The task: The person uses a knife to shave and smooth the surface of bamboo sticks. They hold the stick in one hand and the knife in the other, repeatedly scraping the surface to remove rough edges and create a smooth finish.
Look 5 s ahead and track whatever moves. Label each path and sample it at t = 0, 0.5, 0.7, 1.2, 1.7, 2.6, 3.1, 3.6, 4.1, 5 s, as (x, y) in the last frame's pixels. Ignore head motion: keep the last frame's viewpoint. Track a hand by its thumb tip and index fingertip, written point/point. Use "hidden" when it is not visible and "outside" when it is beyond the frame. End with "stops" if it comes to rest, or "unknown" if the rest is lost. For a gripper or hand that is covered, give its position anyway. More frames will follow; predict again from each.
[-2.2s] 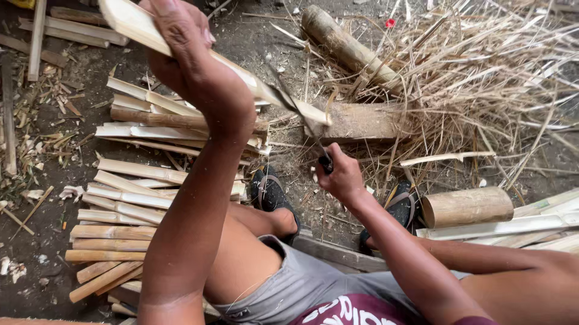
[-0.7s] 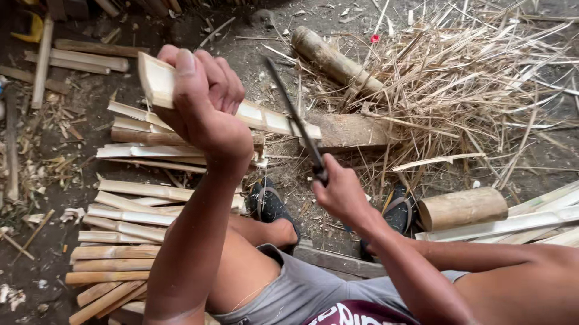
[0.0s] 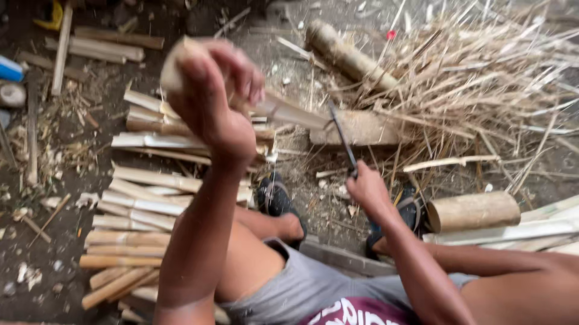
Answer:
long knife with dark handle: (345, 144) (348, 148) (310, 128) (333, 143) (348, 164) (318, 130) (188, 185) (178, 155) (248, 87) (344, 137)
split bamboo strip: (262, 102) (242, 104) (234, 104) (246, 79) (255, 99) (219, 94) (144, 209) (162, 220) stops
split bamboo strip with brown back: (185, 128) (185, 128) (185, 128) (185, 128) (185, 128) (185, 128) (185, 128) (185, 128) (54, 131) (301, 101)
left hand: (195, 59)/(238, 74) (164, 31)/(204, 86) (209, 46)/(215, 96) (196, 59)/(218, 55) (207, 40)/(215, 54) (236, 90)/(237, 93) (169, 203)/(148, 217) (178, 173)/(166, 167) (236, 129)/(232, 127) (303, 32)/(279, 13)
right hand: (350, 177)/(353, 171) (346, 171)/(353, 163) (341, 191)/(344, 185) (346, 191)/(348, 178) (351, 185)/(353, 174) (325, 163)/(330, 157) (218, 202)/(220, 193) (200, 177)/(205, 171) (265, 132)/(269, 130) (350, 173)/(358, 167)

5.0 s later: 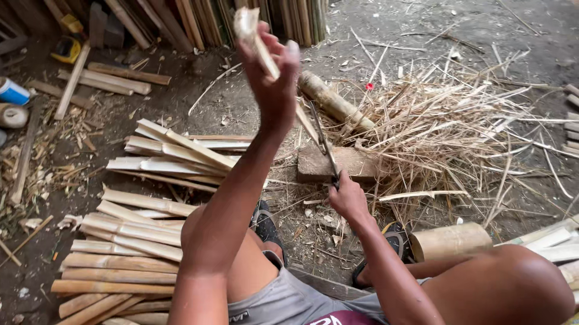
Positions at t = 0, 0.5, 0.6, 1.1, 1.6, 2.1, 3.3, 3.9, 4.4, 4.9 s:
long knife with dark handle: (327, 149) (346, 171) (337, 175) (325, 136) (324, 130) (317, 127) (344, 156) (309, 127) (297, 127) (328, 153)
split bamboo strip with brown back: (285, 95) (294, 100) (277, 99) (297, 114) (296, 110) (292, 108) (270, 107) (280, 121) (286, 125) (277, 116)
left hand: (289, 50)/(270, 34) (274, 41)/(274, 31) (261, 48)/(261, 39) (291, 86)/(283, 75) (298, 97)/(290, 84) (276, 80)/(266, 68) (227, 43)/(233, 38) (244, 89)/(257, 86) (241, 88)/(252, 85) (221, 75)/(236, 73)
right hand: (332, 182)/(340, 177) (345, 201)/(351, 194) (342, 197)/(350, 190) (333, 187)/(343, 184) (334, 190)/(339, 186) (333, 188)/(336, 180) (350, 183)/(353, 177) (325, 191)/(329, 184) (326, 180)/(333, 171) (337, 176)/(338, 168)

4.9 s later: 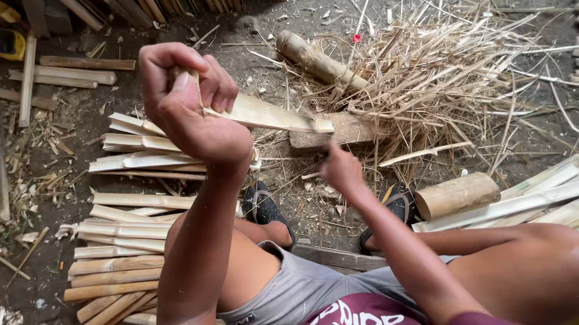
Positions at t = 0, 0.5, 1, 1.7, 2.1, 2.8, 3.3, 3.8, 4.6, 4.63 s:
long knife with dark handle: (318, 137) (337, 125) (318, 120) (325, 122) (330, 128) (288, 113) (333, 145) (342, 155) (308, 116) (307, 116)
split bamboo strip with brown back: (253, 111) (243, 93) (269, 115) (259, 110) (241, 105) (256, 115) (241, 114) (235, 110) (250, 85) (249, 85)
left hand: (175, 78)/(192, 72) (154, 61)/(177, 51) (181, 86)/(229, 101) (161, 76)/(210, 95) (124, 64)/(180, 80) (166, 87)/(215, 95) (135, 80)/(183, 86) (115, 73)/(171, 79) (245, 66)/(233, 58) (243, 67)/(231, 58)
right hand: (330, 161)/(330, 151) (341, 163)/(348, 152) (343, 178)/(348, 169) (343, 171)/(347, 164) (348, 164)/(349, 158) (323, 177)/(329, 167) (337, 175)/(340, 163) (343, 172)/(346, 164) (328, 174)/(330, 167) (329, 175)/(331, 169)

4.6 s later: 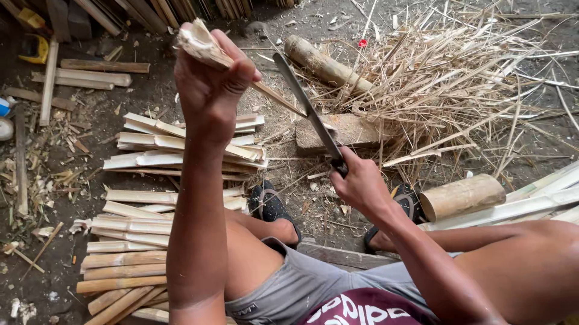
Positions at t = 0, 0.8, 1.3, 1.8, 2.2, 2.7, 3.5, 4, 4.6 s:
long knife with dark handle: (312, 116) (308, 103) (336, 134) (318, 116) (313, 132) (329, 128) (352, 157) (344, 156) (316, 160)
split bamboo strip with brown back: (255, 84) (266, 84) (243, 85) (243, 77) (232, 96) (231, 98) (315, 161) (257, 91) (236, 100)
left hand: (250, 66)/(238, 57) (260, 62)/(241, 52) (220, 45)/(209, 48) (206, 36)/(197, 43) (188, 48)/(191, 62) (194, 50)/(202, 63) (320, 133)/(319, 123) (283, 97)/(294, 102) (229, 81)/(253, 95)
right hand: (333, 174)/(335, 169) (331, 169)/(337, 164) (347, 172)/(350, 160) (331, 163)/(333, 158) (333, 171)/(336, 164) (347, 172)/(352, 166) (353, 184)/(356, 183) (341, 185)/(346, 181) (323, 189)/(324, 177)

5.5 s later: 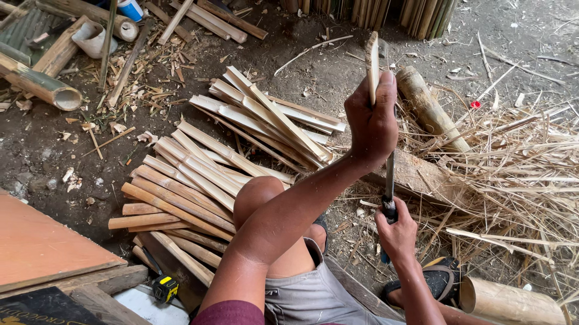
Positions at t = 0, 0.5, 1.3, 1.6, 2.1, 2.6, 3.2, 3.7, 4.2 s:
split bamboo strip with brown back: (374, 95) (372, 89) (364, 87) (367, 89) (367, 90) (364, 88) (365, 88) (369, 85) (370, 85)
left hand: (386, 78)/(394, 100) (385, 73)/(394, 92) (378, 66)/(387, 80) (381, 66)/(390, 80) (381, 66)/(390, 81) (378, 65)/(387, 78) (374, 65)/(385, 76) (380, 65)/(390, 81) (381, 67)/(391, 79)

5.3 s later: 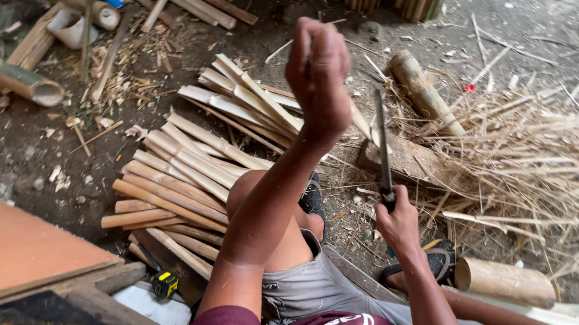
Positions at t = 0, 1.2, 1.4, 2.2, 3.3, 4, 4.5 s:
long knife with dark handle: (384, 153) (352, 124) (382, 140) (378, 134) (377, 152) (391, 149) (388, 157)
split bamboo strip with brown back: (344, 101) (342, 88) (336, 89) (326, 81) (345, 100) (347, 83) (344, 89)
left hand: (318, 37)/(334, 57) (302, 41)/(319, 43) (292, 27)/(309, 38) (272, 25)/(298, 54) (304, 21)/(322, 50) (334, 12)/(344, 44) (323, 22)/(336, 30)
right hand: (379, 200)/(387, 194) (363, 184)/(373, 177) (381, 177)/(389, 172) (377, 178)/(386, 175) (376, 185)/(384, 184) (385, 185)/(394, 179) (381, 197)/(389, 196)

